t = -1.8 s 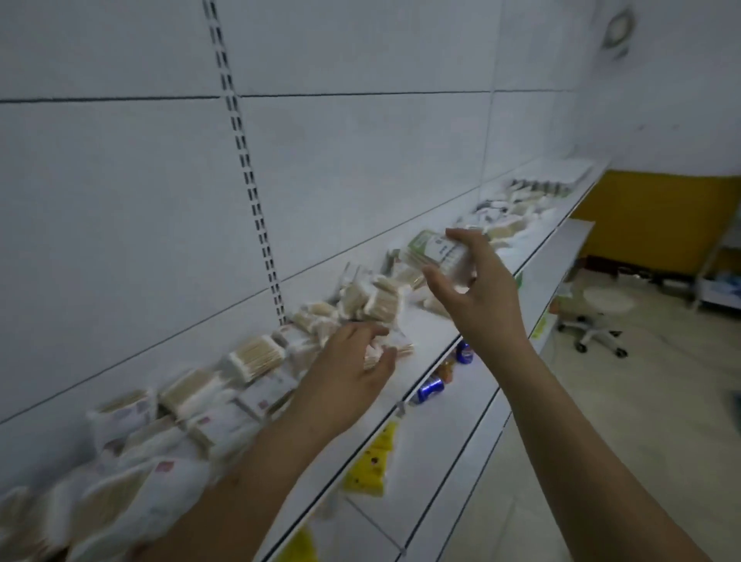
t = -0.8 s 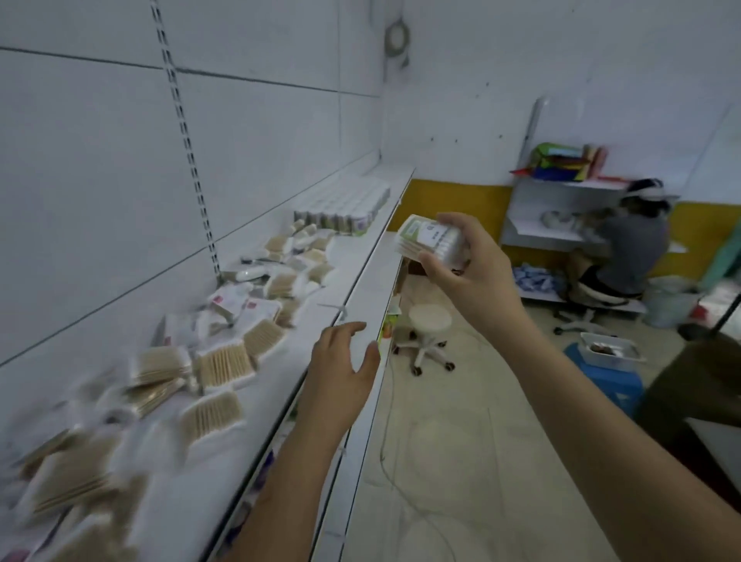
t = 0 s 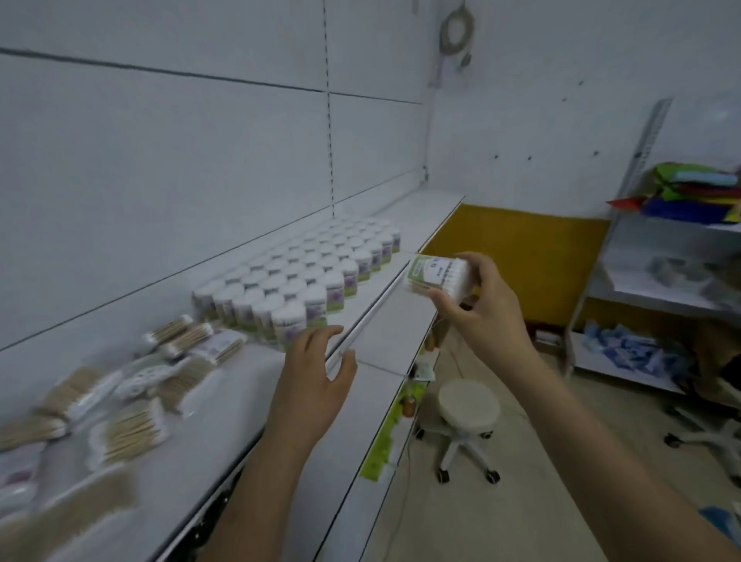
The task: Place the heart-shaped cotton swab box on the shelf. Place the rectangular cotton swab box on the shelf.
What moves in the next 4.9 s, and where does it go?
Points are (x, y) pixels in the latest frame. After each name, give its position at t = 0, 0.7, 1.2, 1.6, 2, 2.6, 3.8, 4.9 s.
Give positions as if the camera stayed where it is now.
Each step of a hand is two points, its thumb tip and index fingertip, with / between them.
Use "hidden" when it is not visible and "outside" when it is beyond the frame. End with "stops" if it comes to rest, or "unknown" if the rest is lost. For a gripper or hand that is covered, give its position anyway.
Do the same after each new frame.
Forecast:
heart-shaped cotton swab box: (440, 277) (438, 215) (418, 219) (414, 220) (431, 216) hidden hidden hidden
rectangular cotton swab pack: hidden hidden hidden hidden hidden hidden (119, 402) (98, 323)
rectangular cotton swab pack: hidden hidden hidden hidden hidden hidden (122, 375) (163, 280)
left hand: (350, 350)/(345, 327) (419, 266)/(412, 258) (416, 270)/(404, 261) (415, 270)/(406, 258) (415, 254)/(402, 246) (317, 381)/(281, 373) (143, 411)/(101, 401) (83, 321)/(84, 325)
right hand: (431, 288)/(451, 256) (440, 224)/(431, 212) (410, 232)/(404, 217) (403, 232)/(394, 216) (398, 176)/(381, 164) (242, 247)/(190, 227) (168, 392)/(101, 376) (171, 269)/(166, 264)

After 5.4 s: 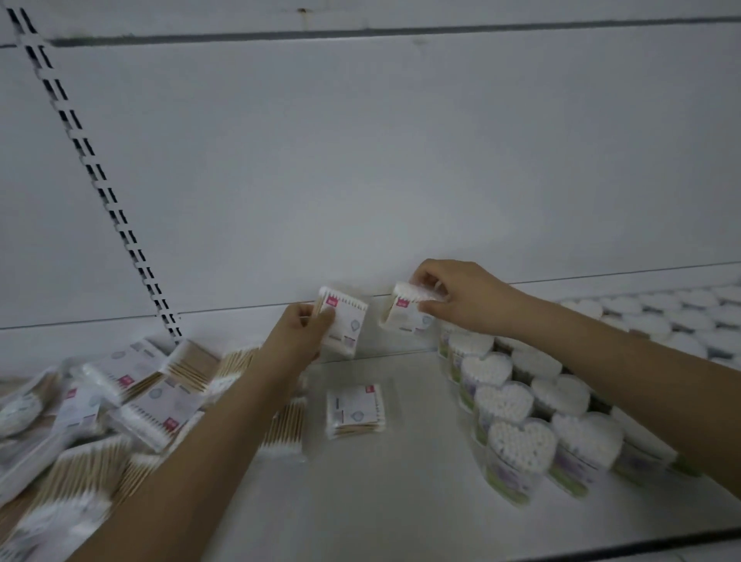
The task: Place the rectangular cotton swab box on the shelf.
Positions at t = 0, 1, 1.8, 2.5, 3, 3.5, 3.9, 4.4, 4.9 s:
rectangular cotton swab pack: (343, 320) (368, 344) (338, 346) (338, 346) (338, 346) (338, 346) hidden hidden hidden
rectangular cotton swab pack: (410, 309) (418, 342) (414, 349) (414, 349) hidden hidden hidden hidden hidden
rectangular cotton swab pack: (355, 410) (355, 410) (255, 382) (330, 327) (408, 346) (414, 354) (370, 375) stops
rectangular cotton swab pack: hidden hidden hidden (248, 378) (358, 356) (365, 355) (342, 355) stops
rectangular cotton swab pack: (284, 429) (284, 429) (284, 429) (284, 429) (284, 429) (284, 429) (284, 429) (268, 430) (280, 401)
rectangular cotton swab pack: hidden (163, 512) (163, 512) (163, 512) (163, 512) (163, 512) (163, 512) (175, 516) (178, 506)
left hand: (328, 309)/(327, 315) (352, 346)/(346, 352) (285, 393)/(253, 360) (256, 374)/(251, 372) (354, 358)/(340, 352) (360, 363)/(345, 350) (283, 431)/(279, 401) outside/(186, 489) (193, 523)/(189, 482)
right hand: (418, 303)/(415, 286) (419, 314)/(422, 319) (320, 296)/(312, 301) (343, 310)/(343, 305) (416, 331)/(413, 315) (429, 330)/(424, 325) (300, 312)/(306, 290) (248, 466)/(263, 407) (280, 402)/(288, 384)

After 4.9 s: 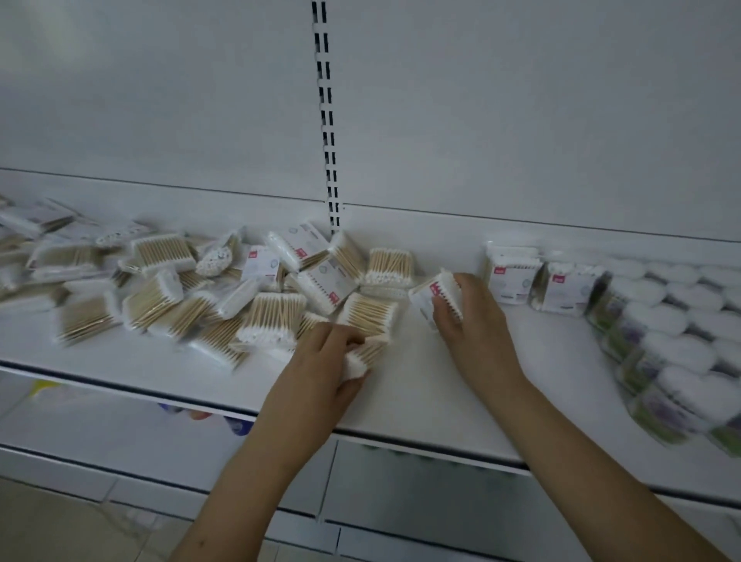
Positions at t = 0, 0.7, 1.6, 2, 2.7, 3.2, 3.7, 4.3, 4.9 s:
rectangular cotton swab pack: (437, 299) (572, 280) (578, 299) (578, 299) (578, 299) (578, 299) hidden hidden hidden
rectangular cotton swab pack: (364, 356) (507, 296) (524, 283) (524, 283) (524, 283) (524, 283) (524, 283) (524, 283) hidden
rectangular cotton swab pack: (368, 315) (368, 315) (368, 315) (379, 316) (400, 315) (406, 306) (518, 308) (523, 305) (529, 298)
rectangular cotton swab pack: (390, 265) (390, 265) (390, 265) (391, 264) (415, 255) (475, 241) (588, 302) (593, 313) (586, 318)
left hand: (367, 373)/(364, 342) (495, 292)/(489, 267) (486, 322)/(475, 289) (397, 340)/(364, 314) (393, 329)/(381, 314) (401, 324)/(395, 303) (500, 309)/(491, 296) (511, 318)/(481, 288) (316, 353)/(293, 318)
right hand: (438, 300)/(445, 287) (569, 268)/(563, 244) (531, 197)/(534, 182) (390, 269)/(392, 235) (430, 261)/(432, 238) (495, 244)/(493, 225) (608, 287)/(589, 271) (577, 281)/(581, 246) (370, 301)/(373, 253)

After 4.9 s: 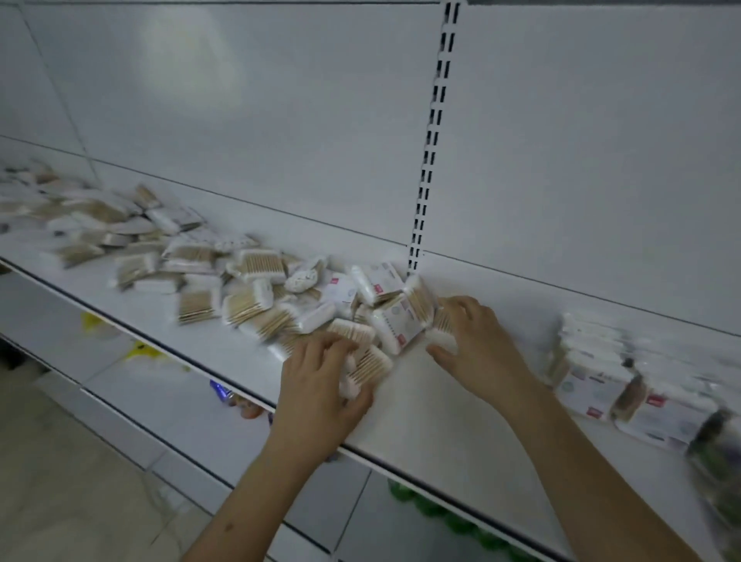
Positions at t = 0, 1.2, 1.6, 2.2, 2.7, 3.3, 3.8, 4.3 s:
rectangular cotton swab pack: (591, 386) (591, 386) (591, 386) (591, 386) (591, 386) (592, 365) (598, 374) (606, 371)
rectangular cotton swab pack: (443, 327) (581, 342) (669, 415) (673, 437) (676, 437) (664, 452) (664, 452) (675, 437)
rectangular cotton swab pack: (350, 340) (468, 354) (591, 384) (604, 409) (594, 406) (611, 420) (616, 419) (613, 414)
left hand: (372, 384)/(357, 346) (466, 356)/(461, 333) (586, 383)/(588, 359) (586, 403)/(586, 386) (554, 395)/(560, 377) (564, 368)/(549, 361) (616, 364)/(614, 357) (609, 414)/(595, 368)
right hand: (429, 345)/(440, 300) (592, 328)/(592, 316) (686, 409)/(683, 380) (681, 426)/(675, 402) (654, 413)/(663, 383) (638, 423)/(635, 403) (623, 414)/(635, 394) (661, 428)/(697, 397)

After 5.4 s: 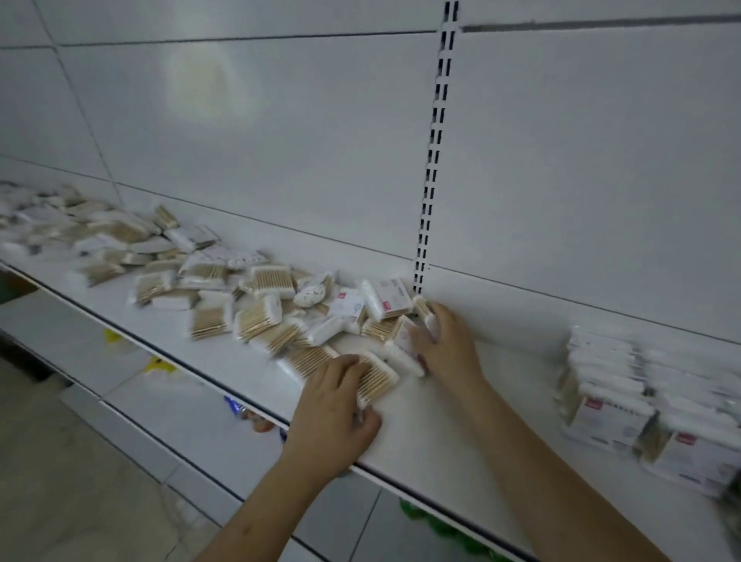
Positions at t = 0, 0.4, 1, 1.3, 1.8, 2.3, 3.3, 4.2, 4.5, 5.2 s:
rectangular cotton swab pack: (373, 379) (367, 369) (456, 311) (481, 313) (486, 321) (485, 326) (485, 326) hidden hidden hidden
rectangular cotton swab pack: (426, 316) (445, 316) (514, 273) (535, 315) (529, 335) (531, 339) (531, 339) hidden hidden hidden
rectangular cotton swab pack: (404, 345) (404, 345) (404, 345) (404, 345) (404, 345) (403, 348) (401, 354) (465, 325) (482, 332) (478, 337)
rectangular cotton swab pack: (388, 298) (388, 298) (388, 298) (388, 298) (388, 298) (388, 298) (392, 311) (525, 329) (531, 352) (525, 359)
left hand: (373, 412)/(368, 370) (367, 381)/(360, 378) (449, 314)/(449, 294) (474, 305)/(473, 290) (475, 309)/(479, 299) (475, 311)/(471, 284) (400, 368)/(398, 333) (460, 318)/(471, 308) (462, 335)/(450, 307) (421, 348)/(424, 333)
right hand: (410, 328)/(421, 308) (451, 312)/(457, 313) (522, 278)/(523, 253) (535, 313)/(539, 295) (545, 332)/(544, 322) (541, 303)/(544, 302) (382, 321)/(397, 299) (524, 319)/(534, 301) (530, 332)/(538, 320) (475, 261)/(488, 232)

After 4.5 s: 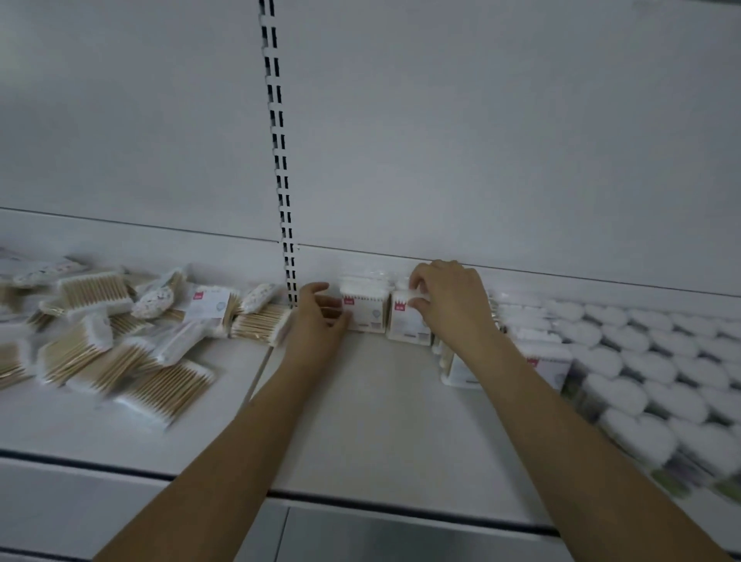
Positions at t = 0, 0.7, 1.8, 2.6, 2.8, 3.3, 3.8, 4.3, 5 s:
rectangular cotton swab pack: (110, 366) (110, 366) (75, 355) (321, 300) (357, 306) (362, 320) (362, 320) (362, 320) hidden
rectangular cotton swab pack: (177, 343) (177, 343) (196, 304) (394, 288) (410, 307) (413, 331) stops
rectangular cotton swab pack: (167, 390) (167, 390) (167, 390) (167, 390) (167, 390) (167, 390) (177, 390) (179, 349) (205, 342)
rectangular cotton swab pack: (261, 323) (261, 323) (261, 323) (261, 323) (261, 323) (261, 323) (253, 321) (252, 333) (297, 307)
left hand: (345, 312)/(329, 286) (302, 337)/(303, 320) (59, 366)/(64, 384) (312, 292)/(309, 260) (352, 302)/(360, 284) (331, 330)/(317, 297) (186, 407)/(181, 362) (181, 368)/(161, 350) (196, 350)/(180, 317)
right hand: (407, 297)/(413, 283) (342, 234)/(351, 201) (222, 296)/(223, 297) (403, 283)/(410, 253) (409, 299)/(397, 282) (395, 280)/(405, 269) (245, 353)/(252, 310) (249, 333)/(255, 310) (296, 301)/(300, 291)

